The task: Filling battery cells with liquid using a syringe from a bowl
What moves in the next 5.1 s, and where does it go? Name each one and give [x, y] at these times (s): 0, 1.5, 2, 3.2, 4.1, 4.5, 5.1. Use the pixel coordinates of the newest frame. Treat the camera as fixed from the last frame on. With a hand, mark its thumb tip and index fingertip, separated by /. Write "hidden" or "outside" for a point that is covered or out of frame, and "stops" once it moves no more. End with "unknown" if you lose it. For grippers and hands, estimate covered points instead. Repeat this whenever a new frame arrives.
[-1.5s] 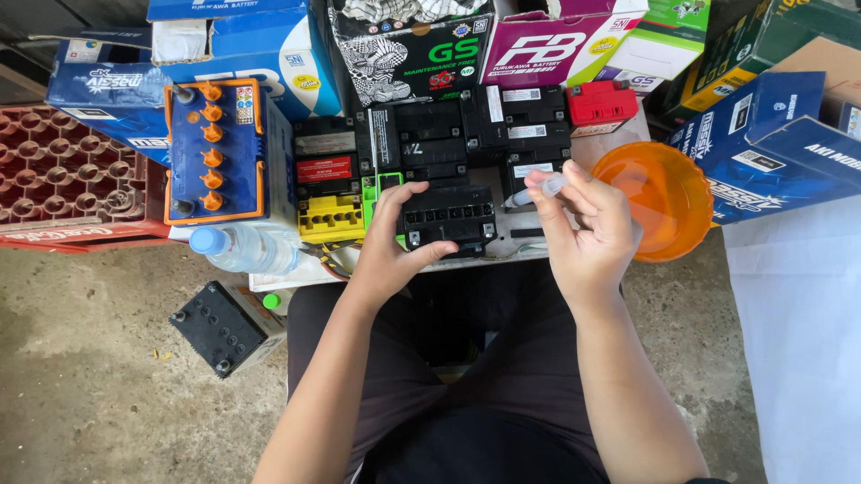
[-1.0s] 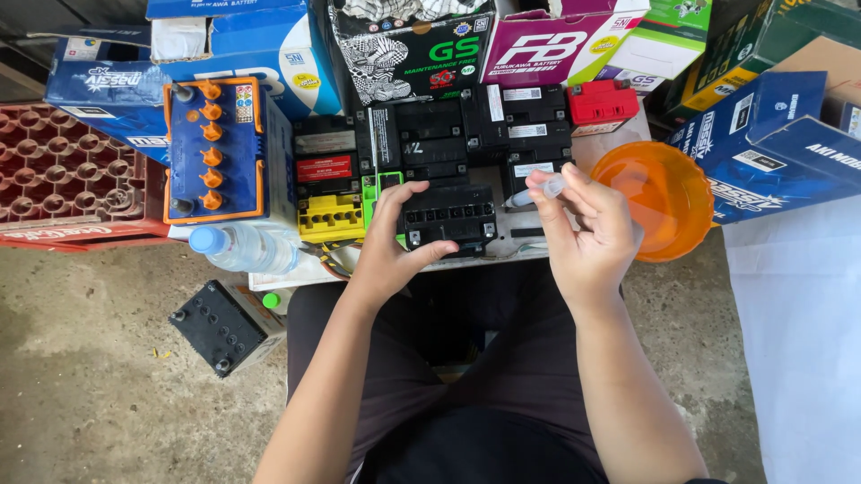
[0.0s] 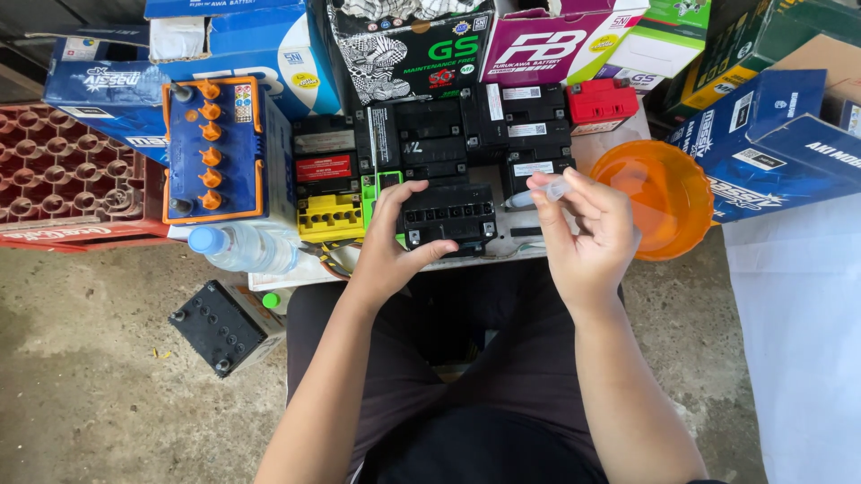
clear plastic syringe: [535, 195] [659, 245] [649, 248] [656, 245] [648, 242] stops
left hand: [456, 247]/[424, 181] [605, 287]/[608, 291] [635, 237]/[643, 260] [651, 242]/[662, 255] [649, 243]/[659, 252] [635, 244]/[645, 251] [651, 240]/[655, 248]
right hand: [534, 195]/[567, 171] [654, 255]/[658, 255] [647, 253]/[660, 253] [637, 263]/[648, 255] [642, 258]/[638, 253] stops

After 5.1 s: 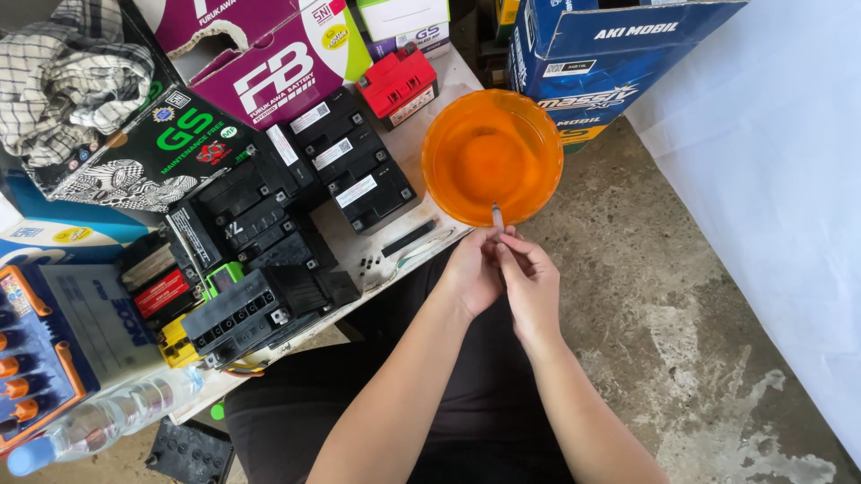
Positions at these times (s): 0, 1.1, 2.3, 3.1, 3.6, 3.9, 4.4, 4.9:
left hand: [501, 220]/[508, 227] [491, 220]/[502, 223] [488, 215]/[501, 222] stops
right hand: [498, 246]/[500, 236] [499, 256]/[499, 238] [500, 269]/[494, 246] [504, 283]/[494, 252] [509, 289]/[498, 259] stops

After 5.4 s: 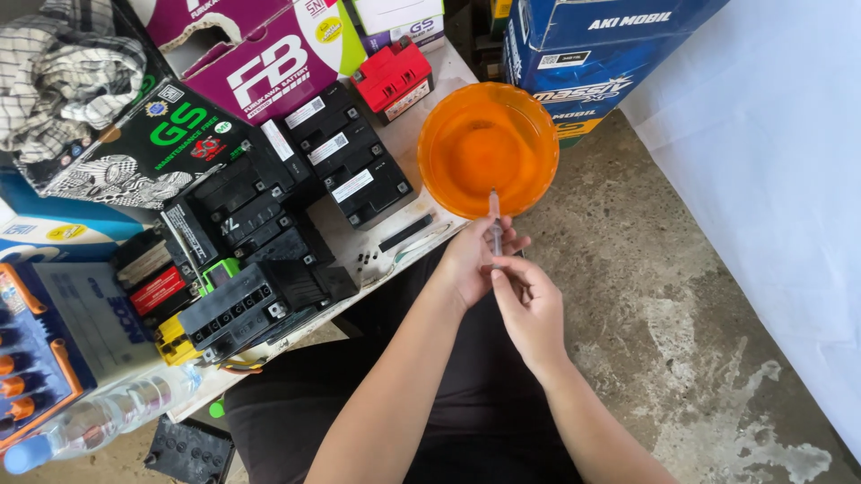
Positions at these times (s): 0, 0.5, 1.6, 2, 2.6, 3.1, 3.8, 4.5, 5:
clear plastic syringe: [495, 225] [484, 225] [389, 312] [373, 310] [289, 277] [290, 238] [268, 249] [260, 259] [230, 288]
left hand: [490, 209]/[506, 220] [476, 226]/[506, 221] [393, 403]/[357, 334] [243, 405]/[165, 392] [246, 360]/[167, 314] [238, 367]/[170, 319] stops
right hand: [492, 276]/[486, 260] [479, 295]/[474, 285] [390, 336]/[384, 318] [356, 322]/[359, 298] [271, 290]/[278, 256] [281, 257]/[333, 163] [263, 267]/[296, 184] [258, 273]/[280, 197] [244, 300]/[229, 241]

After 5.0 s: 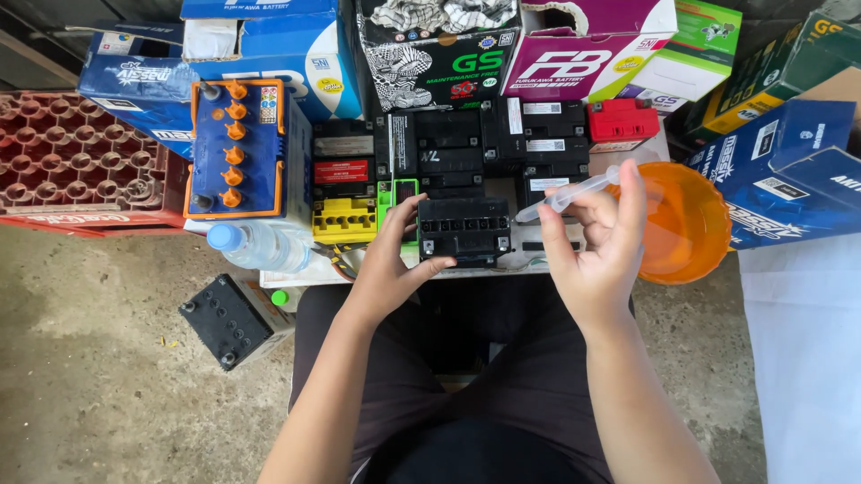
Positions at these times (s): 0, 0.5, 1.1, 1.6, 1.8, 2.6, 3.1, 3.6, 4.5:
right hand: [542, 213]/[633, 162] [543, 218]/[627, 174] [543, 222]/[618, 177] [539, 218]/[613, 177] [542, 218]/[618, 179] [544, 218]/[624, 184] [542, 219]/[620, 183] stops

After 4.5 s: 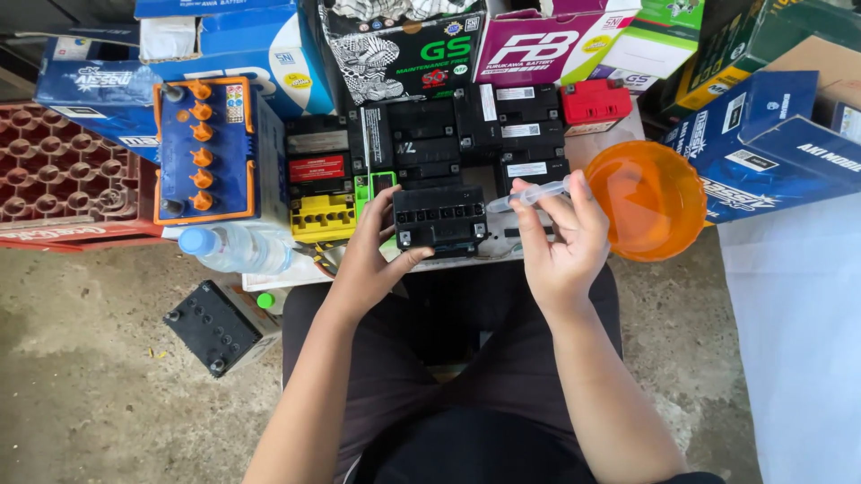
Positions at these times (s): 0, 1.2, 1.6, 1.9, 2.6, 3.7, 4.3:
right hand: [517, 205]/[582, 172] [519, 205]/[576, 169] [519, 206]/[575, 171] [521, 206]/[573, 172] [521, 206]/[569, 174] [523, 204]/[563, 174] [522, 204]/[561, 176]

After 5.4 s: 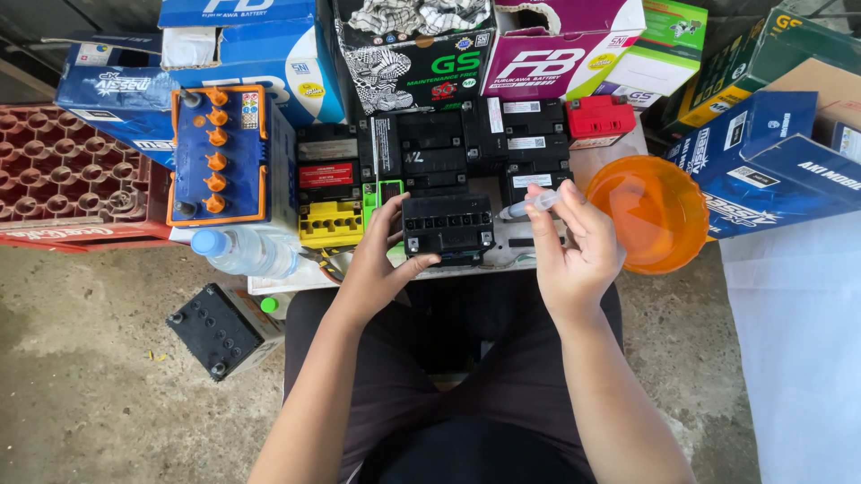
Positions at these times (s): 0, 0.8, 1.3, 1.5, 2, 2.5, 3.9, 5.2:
clear plastic syringe: [531, 204] [531, 204] [529, 204] [529, 205] [530, 205] [562, 201] [527, 171] [524, 166]
right hand: [529, 210]/[563, 183] [527, 209]/[560, 183] [526, 208]/[553, 184] [528, 208]/[553, 184] [529, 207]/[556, 183] [568, 202]/[604, 175] [546, 162]/[520, 145] [543, 156]/[509, 173]

